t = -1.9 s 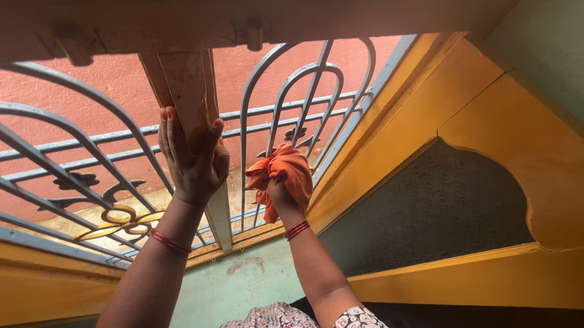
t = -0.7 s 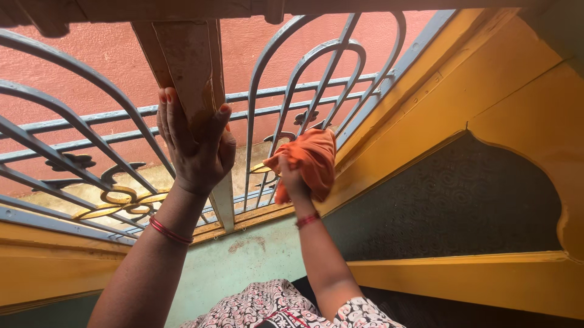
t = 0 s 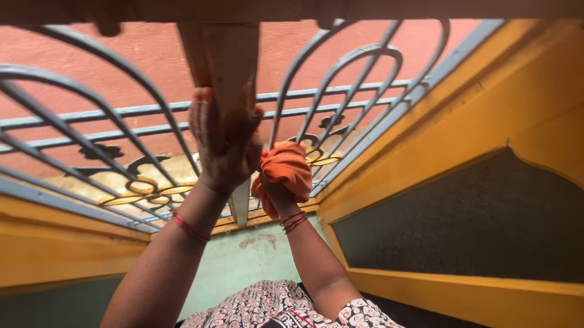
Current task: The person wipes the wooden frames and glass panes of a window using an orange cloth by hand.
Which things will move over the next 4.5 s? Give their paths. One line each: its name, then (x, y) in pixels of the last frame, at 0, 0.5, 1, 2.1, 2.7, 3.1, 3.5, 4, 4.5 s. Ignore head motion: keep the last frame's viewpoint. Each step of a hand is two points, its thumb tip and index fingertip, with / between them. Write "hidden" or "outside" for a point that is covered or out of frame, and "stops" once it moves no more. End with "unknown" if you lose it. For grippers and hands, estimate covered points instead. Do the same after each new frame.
orange cloth: (285, 173) (265, 196) (254, 216) (258, 210) (270, 169) (252, 238) (223, 250) (158, 162) (181, 188)
left hand: (251, 127)/(260, 108) (243, 126)/(257, 104) (239, 124)/(255, 105) (243, 128)/(257, 109) (248, 159)/(252, 139) (245, 234)/(239, 214) (223, 242)/(218, 218) (198, 151)/(155, 145) (204, 188)/(199, 175)
right hand: (257, 166)/(261, 157) (258, 199)/(265, 180) (243, 214)/(247, 201) (249, 207)/(251, 190) (245, 179)/(253, 150) (242, 234)/(242, 213) (216, 249)/(214, 240) (231, 127)/(231, 106) (239, 134)/(237, 117)

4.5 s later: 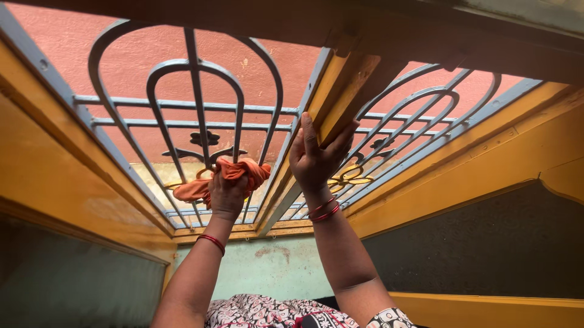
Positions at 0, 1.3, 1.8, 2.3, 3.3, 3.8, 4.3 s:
orange cloth: (228, 178) (208, 201) (176, 180) (195, 193) (172, 185) (141, 104) (197, 183)
left hand: (247, 182)/(246, 169) (202, 205)/(185, 188) (196, 166)/(169, 159) (191, 194)/(175, 186) (152, 178)/(145, 172) (167, 63)/(161, 50) (247, 173)/(249, 160)
right hand: (303, 130)/(306, 115) (303, 133)/(301, 114) (300, 136)/(300, 116) (301, 130)/(299, 109) (297, 131)/(294, 111) (300, 133)/(297, 113) (298, 131)/(299, 113)

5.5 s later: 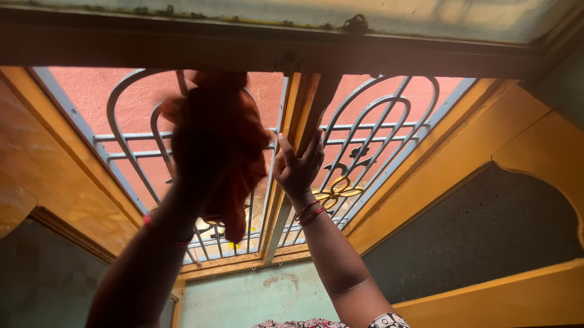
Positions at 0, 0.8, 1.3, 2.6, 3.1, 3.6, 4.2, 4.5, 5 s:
orange cloth: (224, 150) (349, 152) (448, 142) (540, 190) (437, 249) (435, 211) (392, 272) (476, 257) (408, 235)
left hand: (256, 116)/(249, 103) (362, 120)/(379, 94) (367, 153)/(394, 100) (446, 153)/(442, 153) (514, 137)/(498, 134) (560, 136)/(533, 126) (555, 136)/(532, 116) (564, 142)/(548, 118) (576, 146)/(561, 118)
right hand: (284, 149)/(283, 132) (300, 152)/(323, 128) (429, 152)/(477, 121) (529, 198)/(574, 179) (428, 247)/(442, 226) (409, 205)/(417, 191) (380, 268)/(382, 248) (454, 246)/(453, 248) (378, 203)/(389, 197)

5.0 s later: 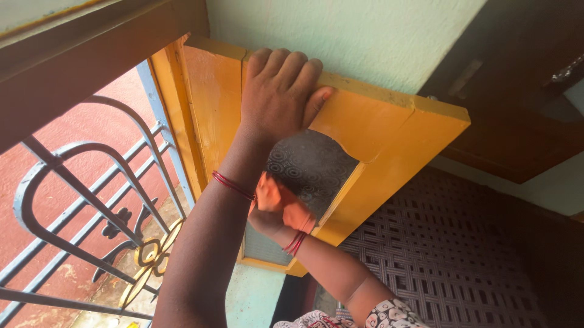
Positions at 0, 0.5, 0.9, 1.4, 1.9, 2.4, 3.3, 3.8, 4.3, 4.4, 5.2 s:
orange cloth: (283, 202) (274, 225) (304, 152) (274, 218) (291, 114) (408, 121) (297, 235) (361, 195) (322, 234) (323, 235) (304, 241)
left hand: (333, 87)/(314, 65) (328, 87)/(317, 58) (318, 100)/(323, 53) (265, 145)/(263, 123) (263, 154)/(258, 123) (253, 141)/(257, 125) (248, 150)/(254, 134) (261, 157)/(266, 141) (306, 161)/(319, 149) (317, 162)/(328, 151) (252, 276)/(251, 262)
right hand: (243, 192)/(249, 180) (260, 229)/(256, 215) (270, 159)/(264, 145) (257, 229)/(254, 221) (257, 138)/(252, 109) (344, 120)/(360, 94) (274, 239)/(274, 229) (315, 196)/(315, 186) (308, 225)/(308, 215) (307, 229)/(307, 219) (298, 243)/(294, 234)

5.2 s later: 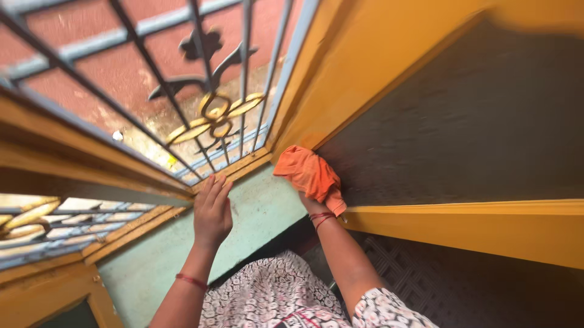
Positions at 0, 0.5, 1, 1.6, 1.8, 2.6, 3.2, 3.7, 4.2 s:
orange cloth: (310, 176) (315, 184) (262, 194) (163, 179) (179, 208) (125, 209) (106, 252) (62, 247) (63, 246)
left hand: (227, 197)/(230, 182) (214, 237)/(213, 224) (189, 256)/(180, 246) (178, 250)/(161, 241) (178, 251)/(162, 241) (148, 262)/(144, 246) (120, 279)/(122, 259) (115, 284)/(118, 261) (112, 285)/(118, 265)
right hand: (302, 175)/(302, 163) (308, 188)/(307, 179) (263, 195)/(257, 186) (153, 186)/(160, 168) (171, 211)/(184, 189) (116, 218)/(105, 200) (106, 249)/(83, 241) (52, 261)/(44, 245) (57, 257)/(21, 248)

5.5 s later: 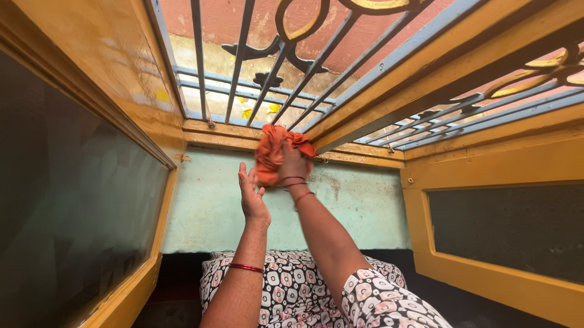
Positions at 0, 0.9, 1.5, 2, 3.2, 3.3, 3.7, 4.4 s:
orange cloth: (281, 153) (292, 188) (477, 114) (360, 128) (364, 141) (352, 168) (475, 141) (381, 165)
left hand: (240, 175)/(242, 164) (298, 199)/(290, 183) (493, 130)/(476, 62) (367, 107)/(363, 99) (363, 131)/(367, 103) (355, 155)/(357, 123) (539, 58)/(583, 40) (408, 129)/(408, 119)
right hand: (282, 154)/(280, 140) (303, 215)/(304, 201) (350, 201)/(361, 177) (338, 209)/(333, 190) (379, 190)/(366, 175) (383, 192)/(368, 177) (383, 192)/(364, 179) (373, 192)/(362, 182)

